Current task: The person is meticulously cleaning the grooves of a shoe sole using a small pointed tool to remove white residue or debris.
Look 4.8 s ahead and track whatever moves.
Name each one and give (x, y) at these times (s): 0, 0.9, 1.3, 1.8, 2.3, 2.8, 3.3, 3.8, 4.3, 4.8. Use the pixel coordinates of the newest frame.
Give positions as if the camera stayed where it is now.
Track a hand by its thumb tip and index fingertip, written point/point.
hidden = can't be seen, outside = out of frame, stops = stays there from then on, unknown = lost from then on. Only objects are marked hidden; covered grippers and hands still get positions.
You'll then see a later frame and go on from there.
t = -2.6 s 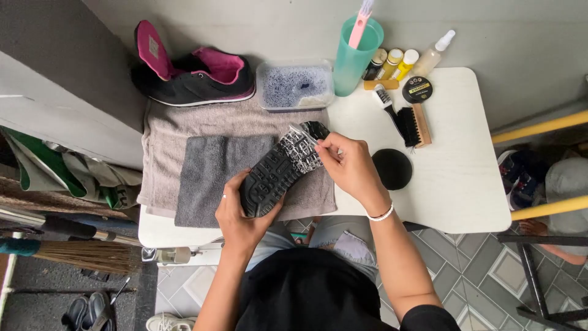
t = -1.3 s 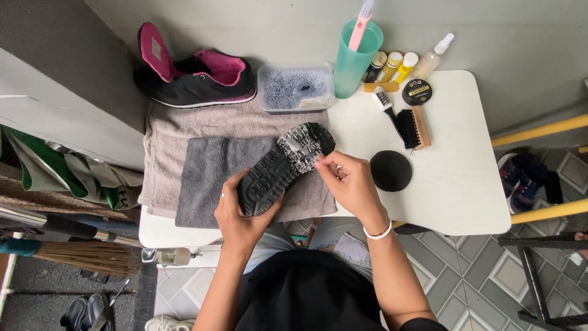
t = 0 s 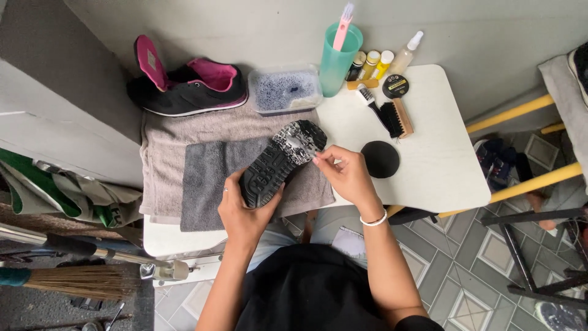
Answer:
black sneaker with soapy sole: (280, 163) (280, 158) (282, 151) (282, 149) (278, 149) (278, 155) (276, 148) (285, 150) (281, 152) (280, 152)
clear-handled toothbrush: (311, 154) (320, 168) (345, 153) (313, 159) (326, 144) (314, 151) (324, 141) (310, 135) (315, 111) (315, 119)
left hand: (282, 188)/(245, 171) (281, 186)/(244, 168) (276, 173)/(239, 165) (276, 173)/(239, 166) (277, 177)/(239, 162) (276, 185)/(241, 167) (273, 176)/(238, 161) (282, 181)/(247, 163) stops
right hand: (317, 162)/(317, 163) (327, 177)/(326, 178) (352, 166)/(351, 165) (320, 170)/(320, 172) (334, 155)/(333, 158) (321, 161)/(321, 166) (332, 153)/(331, 156) (317, 142)/(318, 148) (325, 118)/(323, 120) (323, 126)/(322, 127)

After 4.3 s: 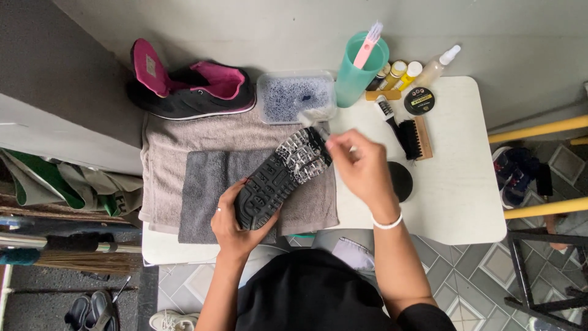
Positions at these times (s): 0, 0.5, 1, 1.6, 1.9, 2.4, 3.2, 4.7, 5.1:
black sneaker with soapy sole: (282, 177) (281, 176) (282, 175) (281, 174) (284, 176) (285, 171) (287, 171) (271, 171) (261, 182)
clear-handled toothbrush: (322, 135) (322, 141) (319, 152) (343, 168) (314, 149) (344, 137) (335, 163) (349, 134) (325, 127)
left hand: (278, 205)/(243, 186) (278, 206)/(241, 186) (277, 204)/(242, 184) (278, 202)/(241, 183) (281, 207)/(246, 186) (273, 206)/(275, 198) (280, 213)/(286, 204) (259, 202)/(232, 176) (252, 214)/(222, 186)
right hand: (332, 145)/(331, 146) (330, 151)/(329, 152) (329, 161)/(331, 169) (353, 177)/(353, 183) (326, 158)/(324, 164) (358, 147)/(357, 151) (354, 169)/(356, 174) (361, 145)/(351, 145) (333, 138)/(329, 138)

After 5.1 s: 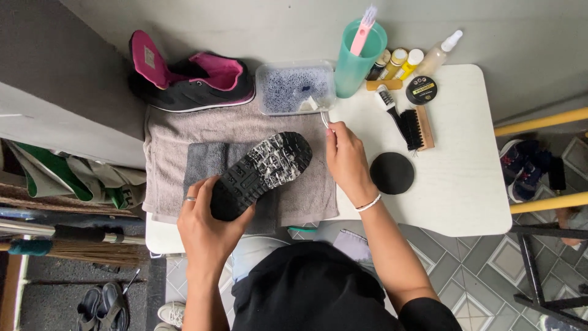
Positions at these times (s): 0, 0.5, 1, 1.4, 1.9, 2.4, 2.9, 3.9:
black sneaker with soapy sole: (259, 173) (261, 168) (268, 157) (269, 157) (265, 159) (268, 161) stops
clear-handled toothbrush: (323, 119) (334, 150) (317, 172) (315, 170) (310, 174) (304, 155) (314, 165) (311, 150)
left hand: (250, 205)/(220, 177) (256, 198)/(220, 175) (264, 186)/(223, 170) (263, 186)/(224, 169) (256, 188)/(225, 170) (259, 189)/(230, 171) (256, 188)/(225, 171) (262, 190)/(231, 170)
right hand: (332, 130)/(328, 130) (343, 167)/(340, 167) (320, 187)/(319, 190) (323, 184)/(322, 185) (324, 188)/(322, 188) (315, 165)/(312, 169) (326, 177)/(325, 182) (323, 160)/(324, 163)

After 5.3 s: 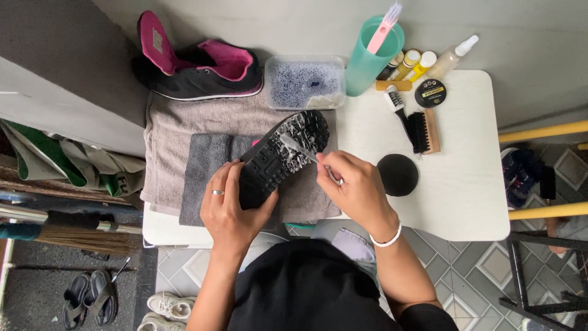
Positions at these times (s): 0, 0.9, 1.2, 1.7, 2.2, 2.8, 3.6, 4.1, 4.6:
black sneaker with soapy sole: (280, 157) (277, 155) (276, 152) (278, 153) (274, 153) (241, 149) (265, 155) (266, 157) (269, 158)
clear-handled toothbrush: (310, 155) (311, 167) (320, 166) (318, 162) (340, 144) (334, 131) (314, 149) stops
left hand: (273, 185)/(242, 164) (270, 183)/(240, 163) (267, 182)/(237, 161) (269, 182)/(239, 162) (265, 182)/(234, 162) (235, 176)/(196, 164) (256, 180)/(221, 167) (260, 183)/(225, 169) (263, 186)/(228, 169)
right hand: (320, 164)/(324, 174) (321, 177)/(323, 182) (332, 178)/(329, 181) (330, 174)/(326, 176) (351, 158)/(348, 161) (340, 148)/(338, 145) (322, 162)/(318, 160) (325, 162)/(322, 165) (328, 164)/(325, 164)

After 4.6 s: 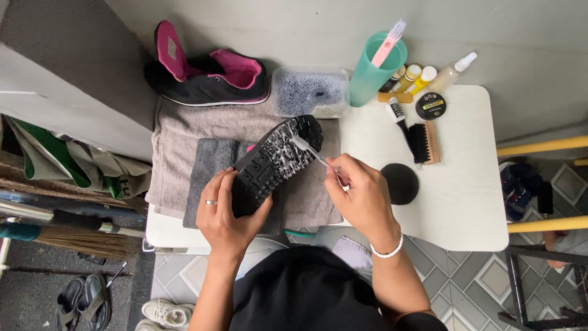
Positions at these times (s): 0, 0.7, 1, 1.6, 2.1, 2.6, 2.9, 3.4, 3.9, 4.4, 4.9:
clear-handled toothbrush: (320, 158) (313, 151) (320, 163) (312, 161) (312, 171) (330, 158) (331, 165) (307, 161) (316, 165) (312, 176) (316, 177)
right hand: (331, 170)/(329, 170) (325, 165)/(320, 163) (328, 176)/(326, 178) (323, 173)/(319, 173) (325, 183)/(322, 185) (342, 170)/(338, 173) (345, 178)/(340, 178) (319, 172)/(316, 175) (328, 177)/(324, 179) (323, 187)/(319, 189) (328, 190)/(323, 191)

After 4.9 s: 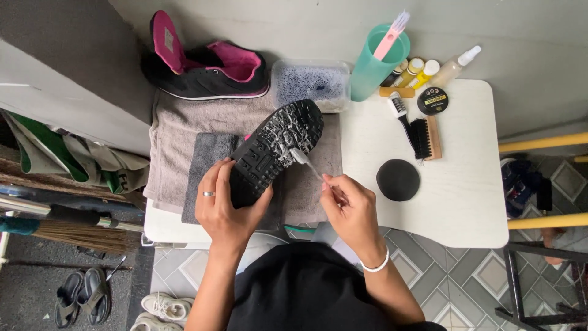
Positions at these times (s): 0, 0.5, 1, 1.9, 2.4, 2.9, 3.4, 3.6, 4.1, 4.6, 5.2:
black sneaker with soapy sole: (274, 152) (266, 150) (248, 146) (262, 150) (260, 150) (265, 150) (255, 149) (251, 150) (260, 149) (263, 148) (267, 148)
clear-handled toothbrush: (316, 173) (331, 157) (324, 137) (318, 167) (318, 169) (314, 162) (337, 136) (323, 128) (310, 163) (311, 172) (327, 153)
left hand: (263, 179)/(233, 163) (255, 176)/(224, 162) (242, 173)/(204, 161) (253, 175)/(217, 162) (250, 176)/(216, 162) (254, 178)/(221, 161) (247, 177)/(213, 162) (244, 177)/(211, 163) (250, 174)/(216, 161) (253, 173)/(220, 159) (258, 175)/(225, 158)
right hand: (328, 186)/(324, 187) (342, 173)/(337, 172) (332, 151)/(328, 147) (328, 182)/(322, 179) (331, 185)/(325, 182) (328, 178)/(321, 175) (345, 153)/(342, 147) (331, 142)/(325, 134) (321, 175)/(316, 172) (324, 183)/(320, 180) (339, 167)/(333, 166)

